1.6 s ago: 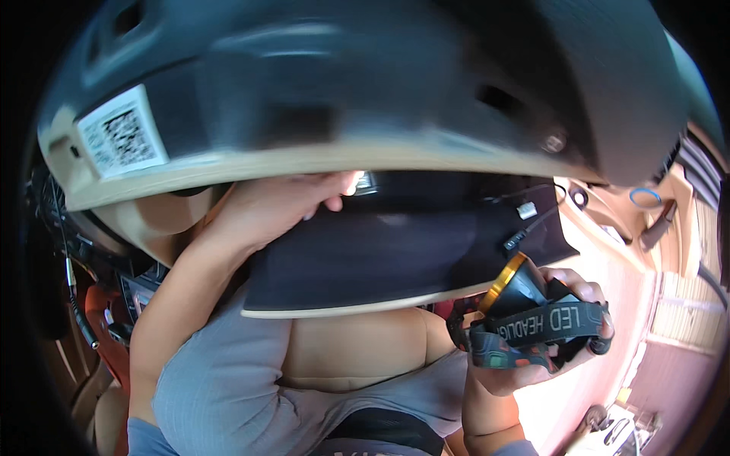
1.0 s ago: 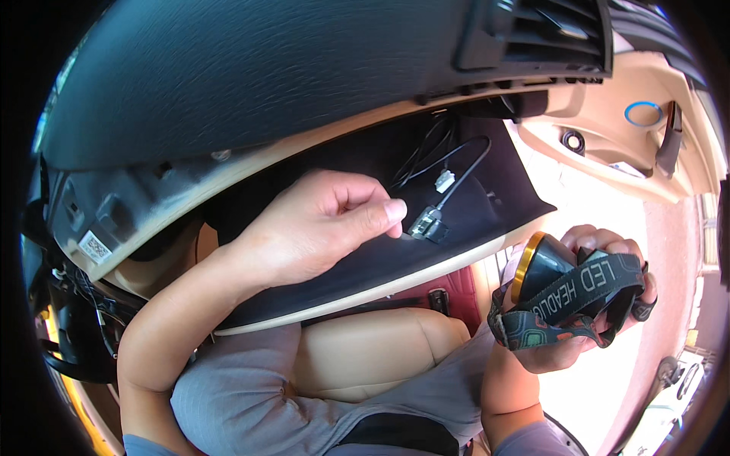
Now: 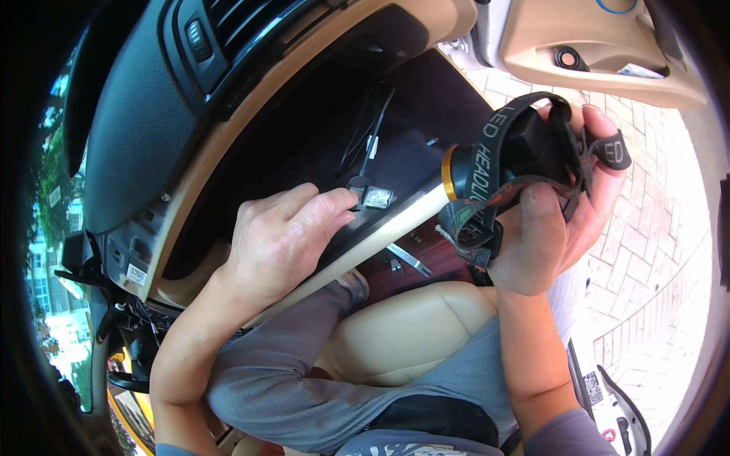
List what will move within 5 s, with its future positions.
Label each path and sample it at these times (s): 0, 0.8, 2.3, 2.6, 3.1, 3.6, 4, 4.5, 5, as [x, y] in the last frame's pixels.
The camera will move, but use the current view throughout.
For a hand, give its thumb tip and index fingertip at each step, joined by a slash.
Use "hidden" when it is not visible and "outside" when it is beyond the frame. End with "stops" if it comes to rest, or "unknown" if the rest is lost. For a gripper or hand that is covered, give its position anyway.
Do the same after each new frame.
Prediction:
LED headlamp with strap: [510, 169] [482, 172] [483, 173] [481, 173] [483, 172] [483, 173] [483, 174] [479, 174] [476, 173]
black adapter with cable: [366, 196] [366, 198] [369, 201] [369, 201] [370, 201] [371, 202] [372, 201] [371, 207] [373, 211]
left hand: [340, 215]/[346, 198] [346, 207]/[345, 191] [348, 203]/[341, 184] [351, 202]/[336, 189] [353, 201]/[339, 193] [348, 208]/[345, 179] [351, 210]/[343, 182] [359, 211]/[338, 201] [356, 215]/[344, 194]
right hand: [531, 185]/[586, 105] [492, 181]/[554, 109] [491, 184]/[541, 112] [490, 183]/[541, 113] [490, 184]/[542, 113] [492, 184]/[541, 114] [491, 182]/[539, 114] [487, 182]/[535, 115] [485, 184]/[533, 117]

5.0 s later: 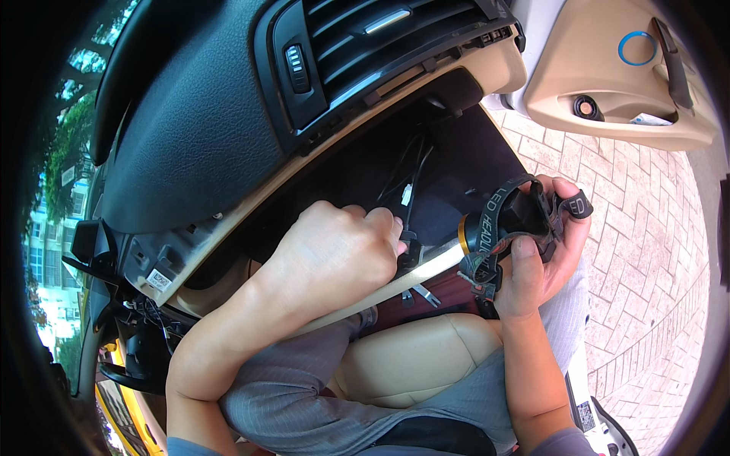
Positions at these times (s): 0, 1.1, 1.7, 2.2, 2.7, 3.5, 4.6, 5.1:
LED headlamp with strap: [508, 226] [537, 264] [435, 306] [377, 375] [369, 418] [378, 428] stops
black adapter with cable: [411, 249] [414, 239] [375, 251] [343, 352] [346, 398] [362, 404] [356, 413] [356, 411]
left hand: [393, 250]/[383, 229] [402, 245]/[399, 217] [366, 255]/[365, 240] [340, 350]/[339, 335] [348, 400]/[347, 390] [349, 412]/[344, 397] [347, 432]/[350, 421] [346, 429]/[349, 422]
right hand: [515, 236]/[558, 179] [575, 221]/[540, 190] [419, 256]/[413, 219] [346, 329]/[352, 334] [352, 390]/[358, 389] [372, 391]/[372, 393] [364, 406]/[371, 406] [364, 404]/[367, 402]

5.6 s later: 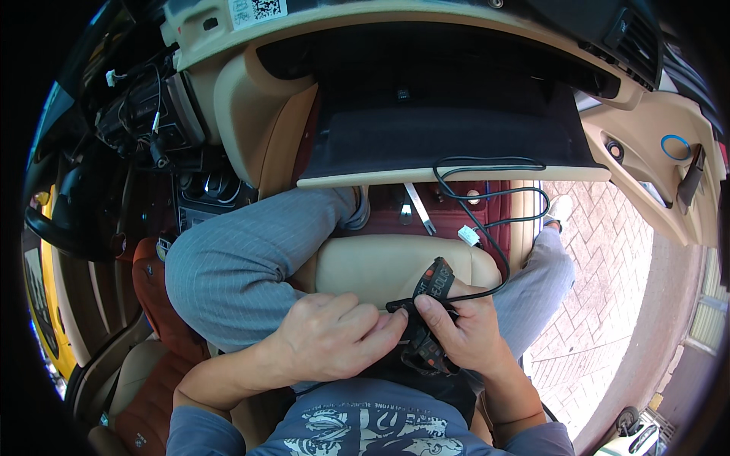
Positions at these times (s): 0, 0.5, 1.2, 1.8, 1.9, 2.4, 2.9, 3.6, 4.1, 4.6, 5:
LED headlamp with strap: [427, 336] [423, 339] [428, 333] [419, 328] [422, 323] [429, 309] [433, 308] [431, 313] [430, 308] [436, 308] [438, 308]
black adapter with cable: [401, 309] [396, 311] [407, 305] [406, 292] [414, 287] [423, 276] [427, 275] stops
left hand: [377, 328]/[396, 317] [379, 329]/[390, 324] [377, 331]/[392, 319] [391, 330]/[402, 287] [396, 333]/[403, 282] [418, 344]/[408, 276] [415, 328]/[418, 272] [408, 315]/[422, 279] [410, 321]/[419, 280] [423, 341]/[421, 278] [424, 342]/[423, 278]
right hand: [417, 302]/[421, 301] [410, 308]/[415, 309] [426, 294]/[420, 290] [429, 289]/[424, 281] [433, 289]/[430, 278] [442, 287]/[440, 271] [448, 286]/[442, 270] [450, 290]/[443, 274] [447, 289]/[443, 272] stops

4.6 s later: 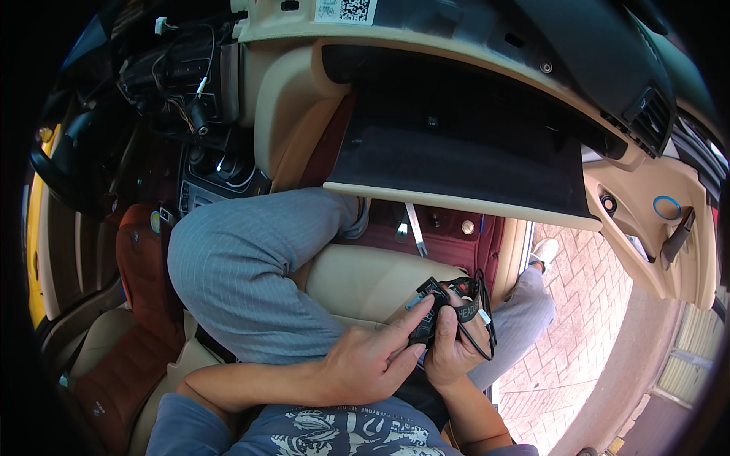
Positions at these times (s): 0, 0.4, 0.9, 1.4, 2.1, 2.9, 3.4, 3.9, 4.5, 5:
LED headlamp with strap: [431, 324] [433, 324] [435, 326] [427, 325] [422, 315] [426, 310] [426, 312] [428, 310] [445, 305] [442, 303]
black adapter with cable: [429, 293] [431, 293] [431, 295] [432, 295] [427, 289] [435, 281] [438, 286] [445, 287] [456, 279] [453, 274]
left hand: [416, 352]/[423, 294] [417, 354]/[426, 294] [417, 353]/[429, 296] [420, 364]/[428, 302] [432, 364]/[429, 301] [447, 363]/[438, 291] [449, 367]/[444, 299] [456, 370]/[453, 304] [441, 346]/[451, 294] [435, 321]/[442, 270]
right hand: [444, 307]/[445, 291] [446, 308]/[448, 292] [444, 310]/[448, 295] [441, 312]/[451, 293] [439, 308]/[446, 286] [455, 302]/[458, 274] [452, 309]/[454, 279] [455, 311]/[455, 290] [466, 304]/[464, 280] [458, 297]/[461, 274]

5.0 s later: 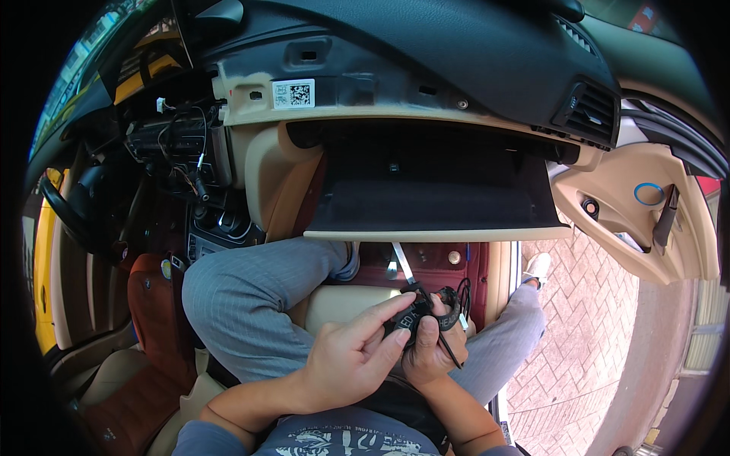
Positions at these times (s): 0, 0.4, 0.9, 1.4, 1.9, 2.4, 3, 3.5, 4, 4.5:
LED headlamp with strap: [411, 323] [408, 323] [408, 324] [410, 327] [418, 329] [409, 327] [406, 339] stops
black adapter with cable: [415, 296] [412, 294] [413, 295] [412, 297] [408, 305] [403, 309] stops
left hand: [400, 336]/[403, 294] [397, 331]/[403, 293] [395, 324]/[402, 289] [403, 327]/[404, 311] [402, 326]/[401, 320] [399, 325]/[395, 319] [394, 321]/[389, 316] [396, 323]/[390, 320] [394, 319]/[386, 315] [393, 318]/[383, 312]
right hand: [423, 316]/[426, 296] [423, 314]/[424, 292] [423, 312]/[423, 293] [426, 313]/[425, 295] [423, 326]/[420, 303] [415, 327]/[413, 309] stops

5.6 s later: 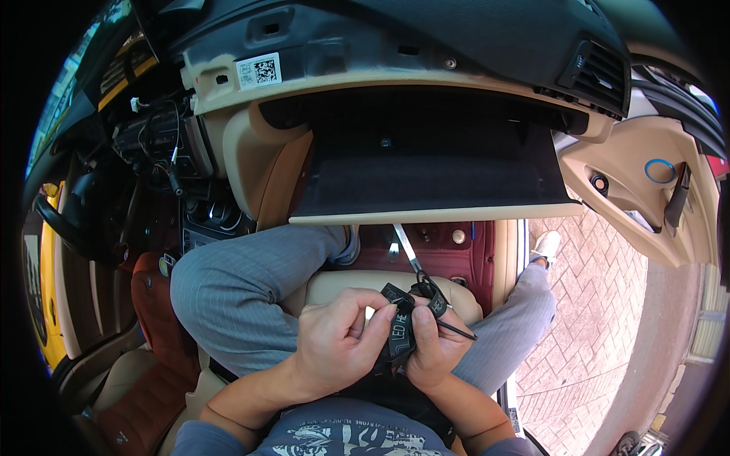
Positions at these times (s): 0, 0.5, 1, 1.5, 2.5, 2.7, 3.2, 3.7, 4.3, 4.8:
black adapter with cable: [397, 298] [406, 296] [408, 301] [409, 300] [410, 307] [411, 307] [410, 307] [409, 305] [409, 303] [413, 298]
small SIM card: [395, 301] [347, 297] [345, 299] [346, 303] [348, 307] [348, 307] [348, 308] [348, 307] [347, 305] hidden
left hand: [390, 310]/[380, 306] [324, 258]/[360, 245] [325, 257]/[362, 237] [336, 266]/[357, 238] [343, 272]/[361, 235] unknown
right hand: [419, 312]/[411, 296] [433, 302]/[421, 292] [432, 306]/[422, 293] [432, 308]/[421, 294] [436, 315]/[421, 300] [436, 316]/[424, 300] [435, 316]/[422, 300] [433, 313]/[422, 300] [432, 311]/[421, 296] [438, 302]/[426, 288]

